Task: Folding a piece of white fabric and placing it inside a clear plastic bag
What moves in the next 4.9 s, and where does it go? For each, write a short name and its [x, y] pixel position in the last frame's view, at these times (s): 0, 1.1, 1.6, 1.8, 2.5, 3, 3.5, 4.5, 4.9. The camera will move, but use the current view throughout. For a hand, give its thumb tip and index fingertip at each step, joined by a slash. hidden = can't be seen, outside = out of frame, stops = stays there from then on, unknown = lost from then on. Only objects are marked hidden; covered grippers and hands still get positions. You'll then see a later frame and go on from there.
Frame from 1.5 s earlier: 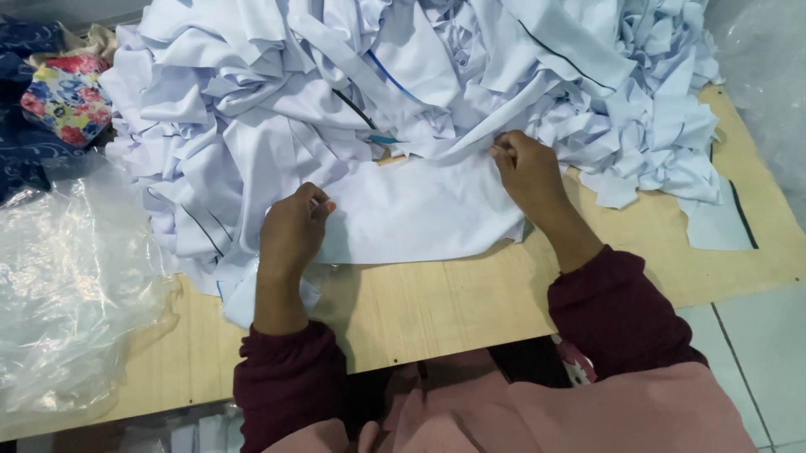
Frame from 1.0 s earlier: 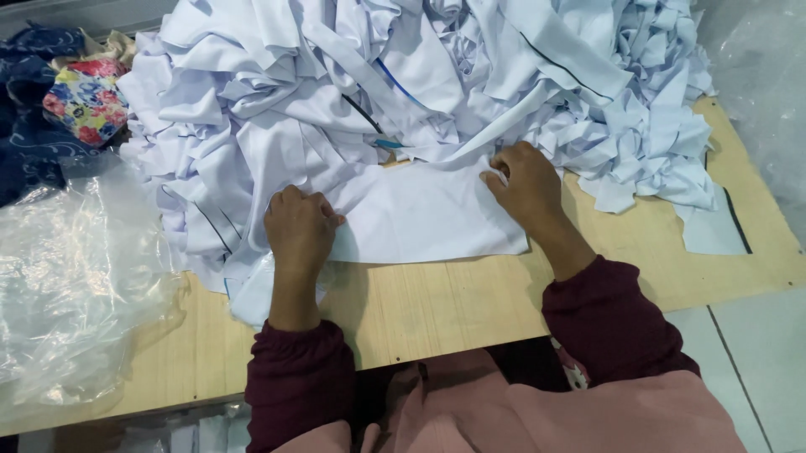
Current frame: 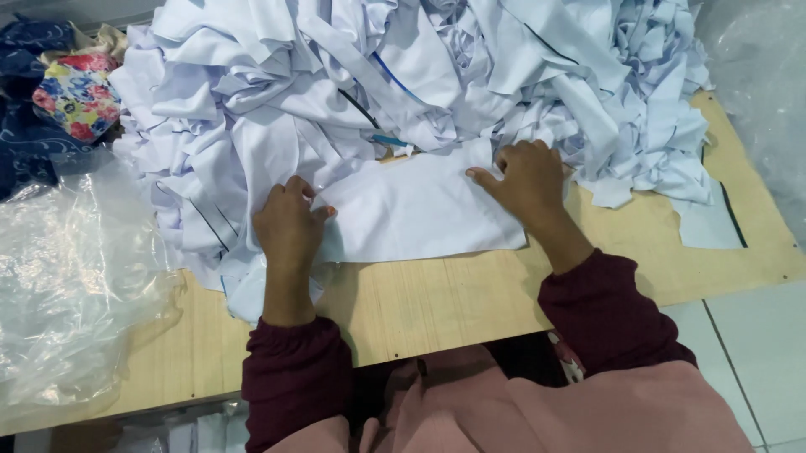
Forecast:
white fabric piece: [416, 209] [423, 212] [430, 192] [429, 191] [437, 199] [441, 196] [432, 200] [434, 209] [437, 216]
left hand: [329, 212]/[309, 199] [387, 259]/[389, 245] [386, 234]/[383, 205] [378, 233]/[381, 211] [382, 218]/[389, 209] [384, 209]/[380, 200] [371, 206]/[366, 188] [364, 220]/[370, 211] [359, 235]/[366, 227]
right hand: [479, 175]/[501, 177] [504, 236]/[512, 223] [492, 191]/[489, 146] [503, 196]/[497, 146] [497, 190]/[495, 184] [507, 187]/[515, 191] [487, 165]/[488, 160] [498, 171]/[495, 169] [513, 207]/[509, 209]

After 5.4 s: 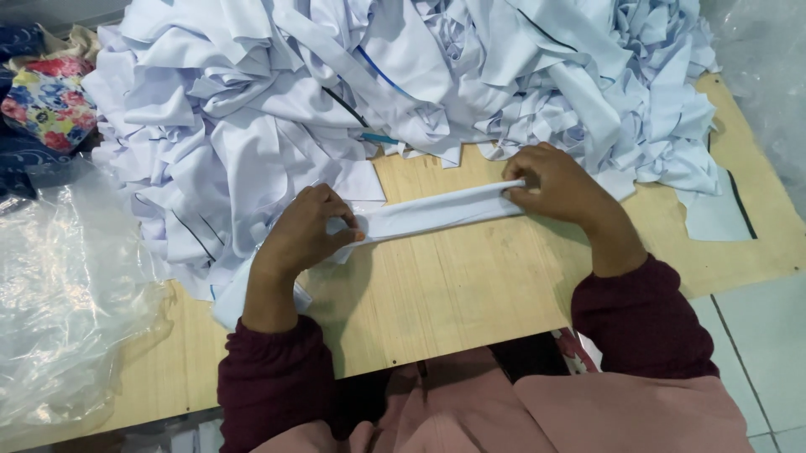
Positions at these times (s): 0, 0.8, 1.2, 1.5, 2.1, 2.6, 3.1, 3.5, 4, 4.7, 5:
white fabric piece: [431, 211] [442, 211] [441, 210] [427, 210] [478, 205] [462, 198] [483, 205] [486, 205] [495, 208] [487, 235] [496, 232]
left hand: [355, 235]/[350, 229] [337, 202]/[342, 198] [480, 263]/[443, 219] [482, 270]/[443, 222] [471, 272]/[449, 269] [474, 264]/[441, 228] [482, 267]/[451, 238] [462, 252]/[456, 243] [451, 212]/[474, 191] [463, 248]/[491, 240] [469, 247]/[492, 240]
right hand: [507, 196]/[512, 185] [544, 185]/[540, 172] [541, 184]/[537, 173] [443, 200]/[439, 185] [368, 218]/[353, 214] [472, 179]/[456, 167] [526, 190]/[517, 193] [531, 195]/[522, 195] [527, 197]/[520, 196] [509, 216]/[504, 212] [548, 185]/[533, 181]

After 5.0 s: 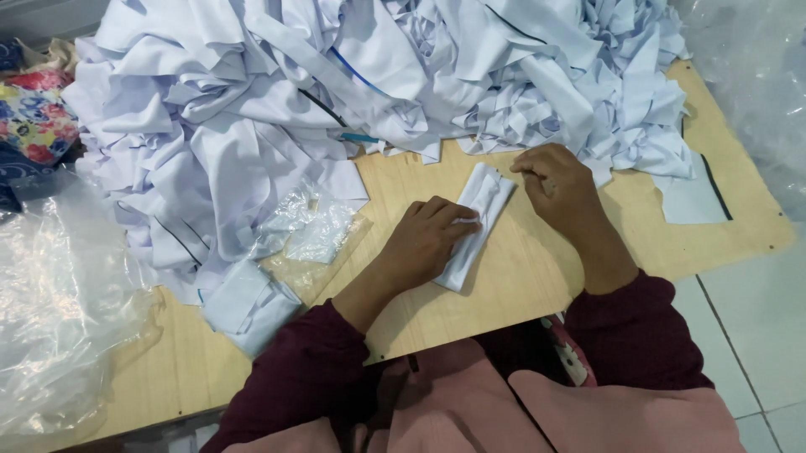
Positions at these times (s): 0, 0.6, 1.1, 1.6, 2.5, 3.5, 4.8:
white fabric piece: [479, 221] [480, 211] [479, 210] [486, 203] [484, 199] [434, 193] [392, 169]
small clear plastic bag with folded fabric: [283, 271] [283, 271] [283, 271] [283, 271] [283, 271] [283, 271] [247, 292]
left hand: [453, 237]/[475, 229] [471, 245]/[467, 235] [466, 234]/[464, 232] [471, 240]/[470, 231] [475, 205]/[465, 194] [417, 206]/[426, 181] [160, 342]/[145, 312]
right hand: [527, 173]/[512, 170] [502, 177]/[503, 176] [505, 182]/[507, 181] [514, 188]/[515, 180] [502, 179]/[503, 178] [434, 214]/[434, 159] [401, 165]/[396, 155]

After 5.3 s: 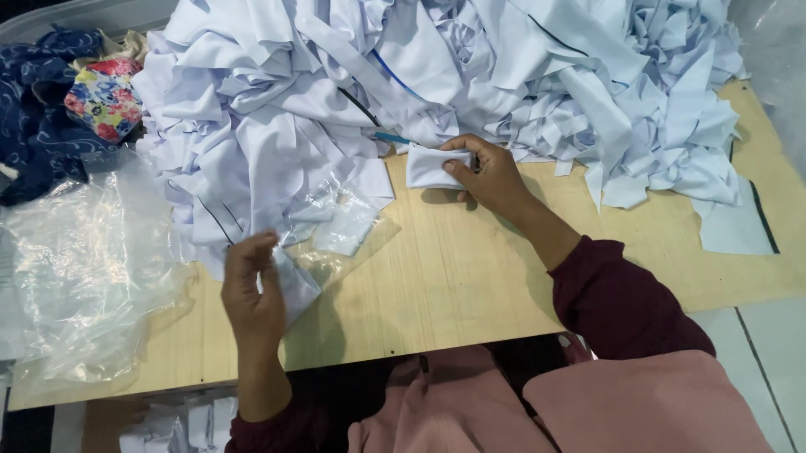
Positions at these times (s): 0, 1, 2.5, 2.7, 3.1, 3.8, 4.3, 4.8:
white fabric piece: [436, 169] [468, 167] [409, 230] [413, 244] [412, 251] [416, 256] [415, 264] [427, 257]
small clear plastic bag with folded fabric: [317, 249] [415, 254] [389, 261] [391, 262] [391, 263] [397, 265] [395, 267] [391, 262]
left hand: [268, 263]/[269, 245] [429, 192]/[428, 180] [416, 218]/[422, 185] [417, 220]/[424, 188] [416, 217]/[420, 188] [421, 215]/[421, 184] [413, 206]/[410, 174] [435, 264]/[412, 243]
right hand: [450, 166]/[443, 151] [482, 166]/[476, 152] [413, 225]/[407, 209] [421, 232]/[412, 225] [430, 230]/[447, 236] [427, 230]/[442, 228] [430, 239]/[439, 238] [460, 199]/[439, 193]

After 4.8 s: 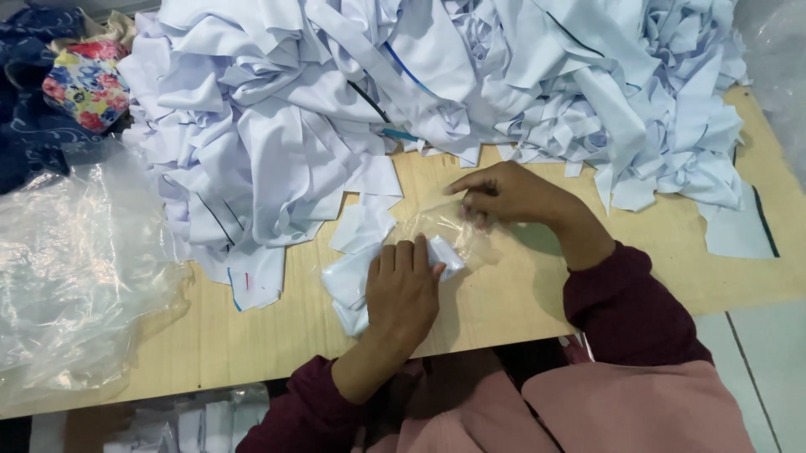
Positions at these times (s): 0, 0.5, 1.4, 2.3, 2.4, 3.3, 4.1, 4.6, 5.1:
white fabric piece: [440, 258] [431, 258] [395, 266] [389, 287] [389, 287] [389, 287] [311, 248] [332, 227] [332, 227]
small clear plastic bag with folded fabric: [401, 262] [379, 265] [360, 264] [390, 284] [390, 284] [390, 284] [301, 251] [292, 234] [292, 234]
white fabric piece: hidden hidden hidden hidden hidden outside [476, 183] [474, 191] [466, 196]
left hand: [445, 265]/[421, 243] [439, 263]/[414, 241] [402, 271]/[382, 241] outside outside outside [372, 221]/[376, 206] [442, 173]/[438, 166] [439, 184]/[429, 171]
right hand: [471, 199]/[448, 192] [416, 237]/[416, 235] [392, 247]/[391, 230] outside outside unknown

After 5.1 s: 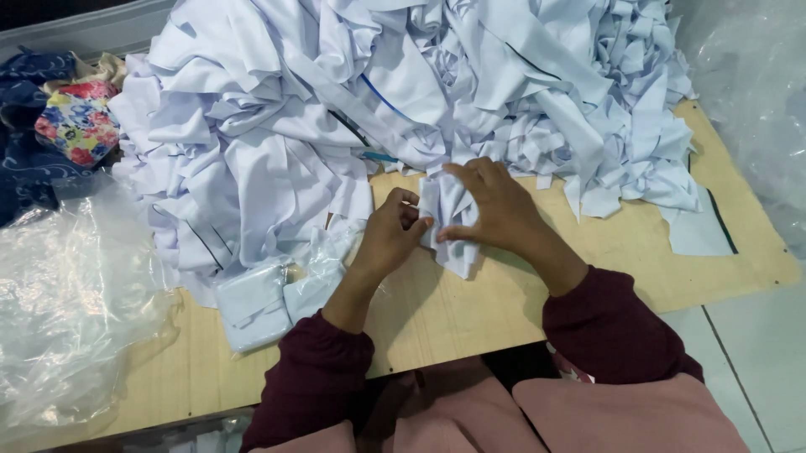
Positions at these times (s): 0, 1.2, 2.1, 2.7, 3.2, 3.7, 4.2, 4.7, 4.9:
white fabric piece: [453, 229] [433, 228] [482, 230] [466, 281] stops
white fabric piece: hidden [413, 172] [413, 172] [444, 197] [463, 180] [482, 151] [516, 198] [505, 302] [487, 306]
left hand: [426, 217]/[416, 203] [376, 197]/[369, 189] [373, 231]/[367, 237] [405, 215]/[400, 187] [427, 179]/[410, 132] [356, 117]/[352, 112] [481, 193]/[493, 162] [395, 302]/[385, 323] [392, 306]/[387, 311]
right hand: [444, 227]/[454, 174] [482, 184]/[493, 171] [593, 162]/[590, 155] [485, 185]/[499, 171] [503, 154]/[500, 149] [587, 125]/[584, 122] [548, 169]/[540, 165] [560, 236]/[563, 225] [540, 245]/[544, 239]

